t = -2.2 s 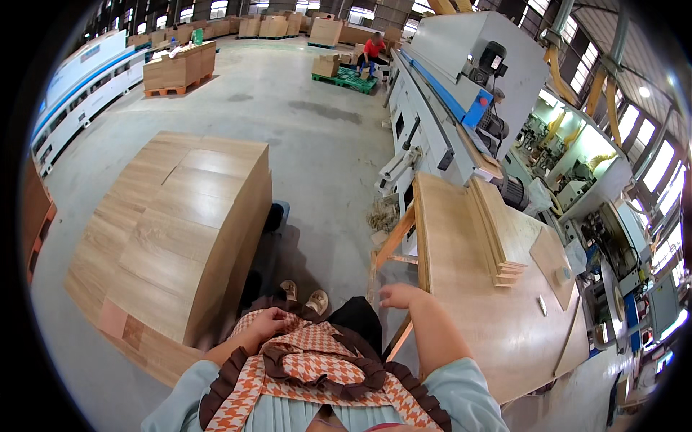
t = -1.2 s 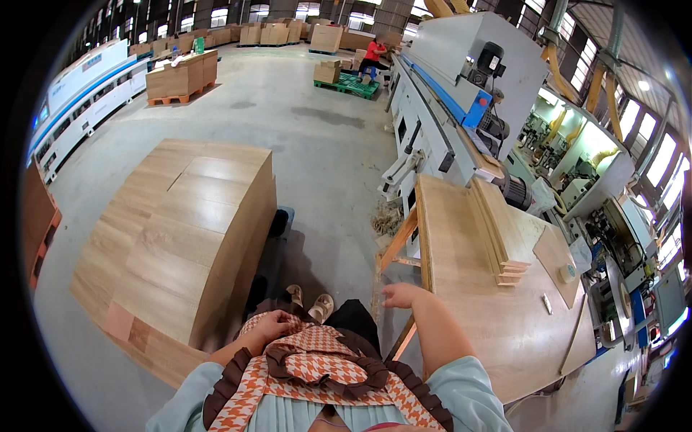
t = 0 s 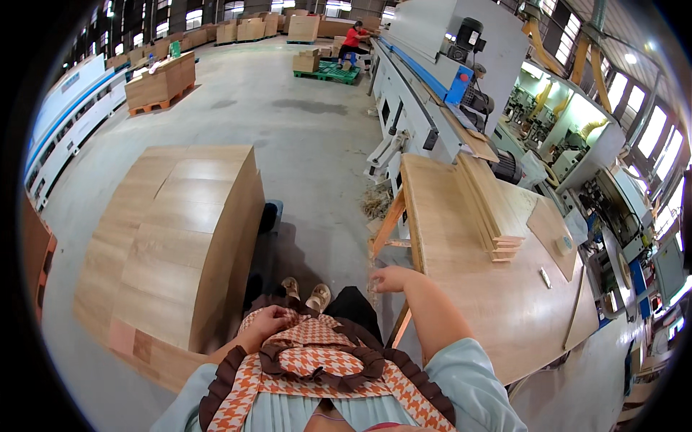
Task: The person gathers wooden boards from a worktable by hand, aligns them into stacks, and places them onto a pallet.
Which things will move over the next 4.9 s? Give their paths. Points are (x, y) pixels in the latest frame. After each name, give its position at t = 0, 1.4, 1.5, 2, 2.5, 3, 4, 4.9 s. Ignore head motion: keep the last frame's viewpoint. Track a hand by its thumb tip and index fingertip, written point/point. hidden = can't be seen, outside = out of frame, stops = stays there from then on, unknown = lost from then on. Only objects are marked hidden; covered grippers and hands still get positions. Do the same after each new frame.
stack of narrow wooden boards: (490, 207) (490, 207) (490, 207) (489, 210) (483, 207) (486, 244) (481, 303) (446, 291)
left hand: (288, 320)/(285, 313) (280, 316)/(280, 312) (277, 314)/(276, 311) (329, 237)/(330, 234) (471, 218)/(458, 222) (477, 300)/(473, 300) (460, 235)/(458, 238) (397, 245)/(403, 255)
right hand: (375, 291)/(372, 278) (434, 269)/(431, 258) (449, 263)/(447, 256) (530, 235)/(522, 244) (502, 227)/(496, 234) (508, 293)/(501, 297) (518, 385)/(502, 385) (515, 331)/(514, 321)

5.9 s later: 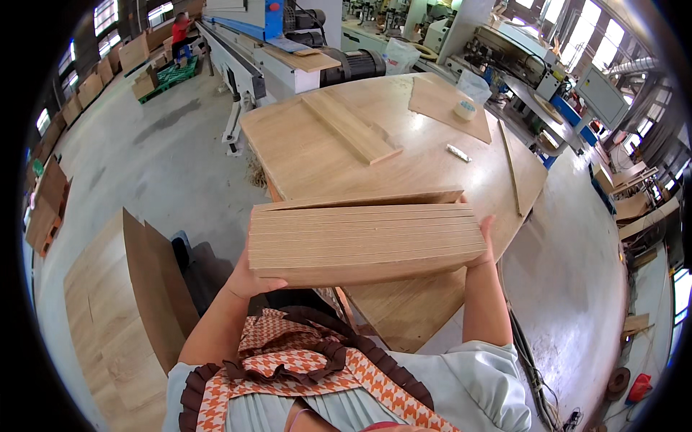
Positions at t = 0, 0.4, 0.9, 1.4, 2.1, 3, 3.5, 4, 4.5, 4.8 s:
stack of narrow wooden boards: (365, 240) (362, 235) (350, 249) (266, 308) outside outside (205, 430) stops
left hand: (282, 285)/(266, 223) (281, 281)/(265, 222) (292, 288)/(274, 225) (248, 344)/(218, 288) outside outside outside outside/(203, 430) (255, 421)/(249, 408) (245, 423)/(238, 410)
right hand: (499, 214)/(464, 198) (481, 268)/(463, 232) (463, 274)/(457, 239) (422, 281)/(412, 237) (191, 367)/(187, 360) (229, 412)/(228, 403) (239, 409)/(248, 400) (234, 409)/(243, 405) (228, 392)/(234, 390) (224, 388)/(230, 390)

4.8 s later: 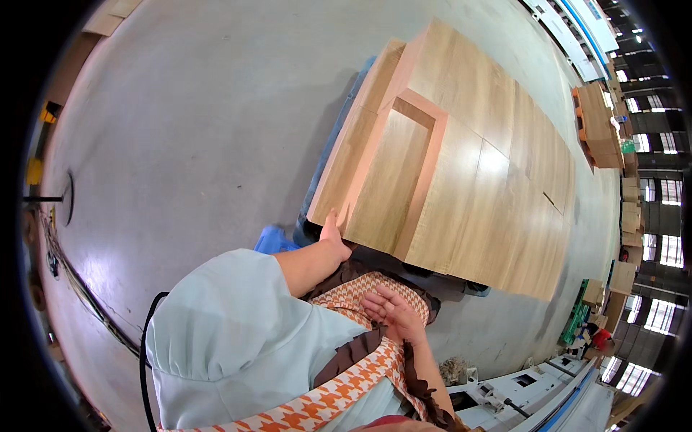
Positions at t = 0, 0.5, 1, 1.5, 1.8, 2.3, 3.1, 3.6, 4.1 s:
left hand: (333, 211)/(348, 216) (338, 205)/(352, 215) (346, 193)/(352, 205) (358, 206)/(348, 195) (366, 210)/(359, 190) (342, 173)/(344, 179) (333, 186)/(321, 189) (331, 200)/(316, 186) (329, 199)/(326, 191)
right hand: (388, 305)/(377, 288) (389, 306)/(379, 289) (383, 305)/(373, 287) (385, 309)/(374, 290) (389, 312)/(380, 290) (389, 332)/(396, 320) (400, 333)/(399, 329) (395, 337)/(396, 334) (386, 362)/(384, 360)

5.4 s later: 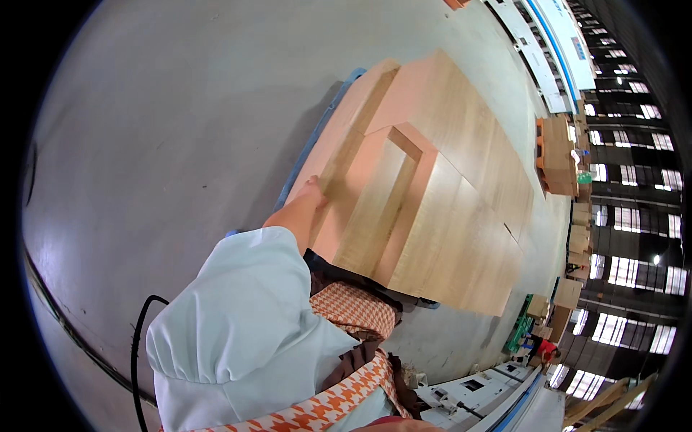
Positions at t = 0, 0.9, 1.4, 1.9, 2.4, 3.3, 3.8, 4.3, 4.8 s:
left hand: (324, 202)/(314, 176) (296, 203)/(294, 195) (365, 302)/(387, 287) (363, 296)/(379, 281) (377, 311)/(387, 300) (373, 303)/(378, 292) (364, 282)/(366, 271) (345, 257)/(343, 248) (310, 219)/(305, 219)
right hand: (373, 364)/(374, 359) (334, 361)/(335, 360) (339, 351)/(340, 350) stops

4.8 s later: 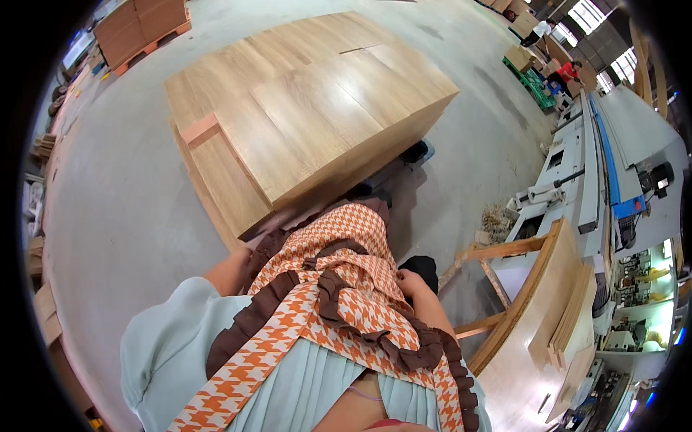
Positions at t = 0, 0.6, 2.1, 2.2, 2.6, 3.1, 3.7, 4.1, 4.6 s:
left hand: (251, 239)/(255, 242) (228, 205)/(227, 212) (217, 191)/(209, 196) (213, 194)/(203, 200) (205, 193)/(193, 206) (209, 188)/(198, 207) (211, 185)/(203, 196) (212, 184)/(202, 197) (212, 176)/(196, 173)
right hand: (391, 282)/(396, 275) (392, 284)/(395, 277) (370, 282)/(371, 277) (368, 283)/(369, 278) (353, 290)/(357, 287) (357, 295)/(356, 296) (345, 284)/(343, 277) (361, 280)/(362, 277) (419, 239)/(420, 228)

